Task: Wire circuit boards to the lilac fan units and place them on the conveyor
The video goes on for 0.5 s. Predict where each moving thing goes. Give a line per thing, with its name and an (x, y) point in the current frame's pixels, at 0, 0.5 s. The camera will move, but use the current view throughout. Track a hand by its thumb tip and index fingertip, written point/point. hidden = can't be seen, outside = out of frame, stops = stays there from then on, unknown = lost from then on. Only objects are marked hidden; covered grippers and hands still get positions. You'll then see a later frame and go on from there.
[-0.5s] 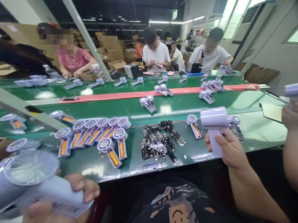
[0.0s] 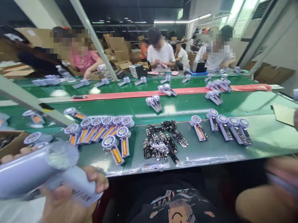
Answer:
lilac handheld fan with circuit board: (224, 137) (227, 144)

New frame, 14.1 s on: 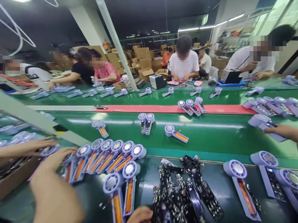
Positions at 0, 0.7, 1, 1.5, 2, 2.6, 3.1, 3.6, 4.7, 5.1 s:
lilac handheld fan with circuit board: hidden (189, 197) (177, 196) (174, 173) (179, 160) (178, 162) (178, 163) (178, 162) (177, 161) (176, 160)
lilac handheld fan with circuit board: hidden (196, 169) (208, 182) (199, 165) (197, 158) (195, 161) (194, 160) (194, 161) (192, 159) (192, 159)
left hand: (146, 215)/(151, 212) (196, 219)/(193, 185) (178, 204)/(184, 190) (185, 204)/(181, 172) (182, 179)/(178, 159) (182, 182)/(179, 163) (182, 181)/(179, 163) (182, 181)/(179, 164) (180, 179)/(177, 161) (181, 179)/(178, 161)

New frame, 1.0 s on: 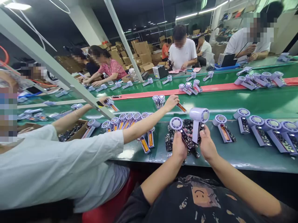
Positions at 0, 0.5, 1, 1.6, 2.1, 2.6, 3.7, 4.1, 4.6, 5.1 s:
lilac handheld fan with circuit board: (180, 129) (177, 115) (181, 116) (180, 116) (180, 116) (180, 116) (179, 117) (179, 116) (180, 116) (151, 154)
lilac handheld fan with circuit board: (198, 120) (192, 110) (192, 113) (191, 114) (191, 114) (191, 114) (189, 114) (190, 114) (190, 114) (226, 151)
left hand: (180, 129)/(184, 128) (184, 124)/(182, 118) (183, 123)/(181, 117) (183, 123)/(181, 118) (183, 123)/(181, 118) (183, 123)/(181, 118) (182, 123)/(180, 118) (182, 122)/(181, 118) (182, 123)/(181, 118) (157, 159)/(154, 160)
right hand: (199, 130)/(199, 122) (192, 117)/(194, 112) (191, 119)/(193, 114) (189, 121)/(192, 115) (189, 121)/(192, 115) (189, 122)/(192, 115) (188, 122)/(190, 115) (188, 122)/(191, 116) (188, 121)/(191, 116) (227, 159)/(228, 150)

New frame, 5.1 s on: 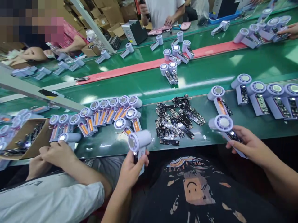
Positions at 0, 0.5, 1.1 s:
lilac handheld fan with circuit board: (139, 146) (147, 153) (144, 152)
lilac handheld fan with circuit board: (225, 128) (224, 133) (231, 135)
left hand: (147, 151)/(144, 150) (148, 162)/(146, 155) (145, 159)/(143, 152)
right hand: (226, 138)/(226, 127) (229, 141)/(227, 132) (234, 143)/(231, 135)

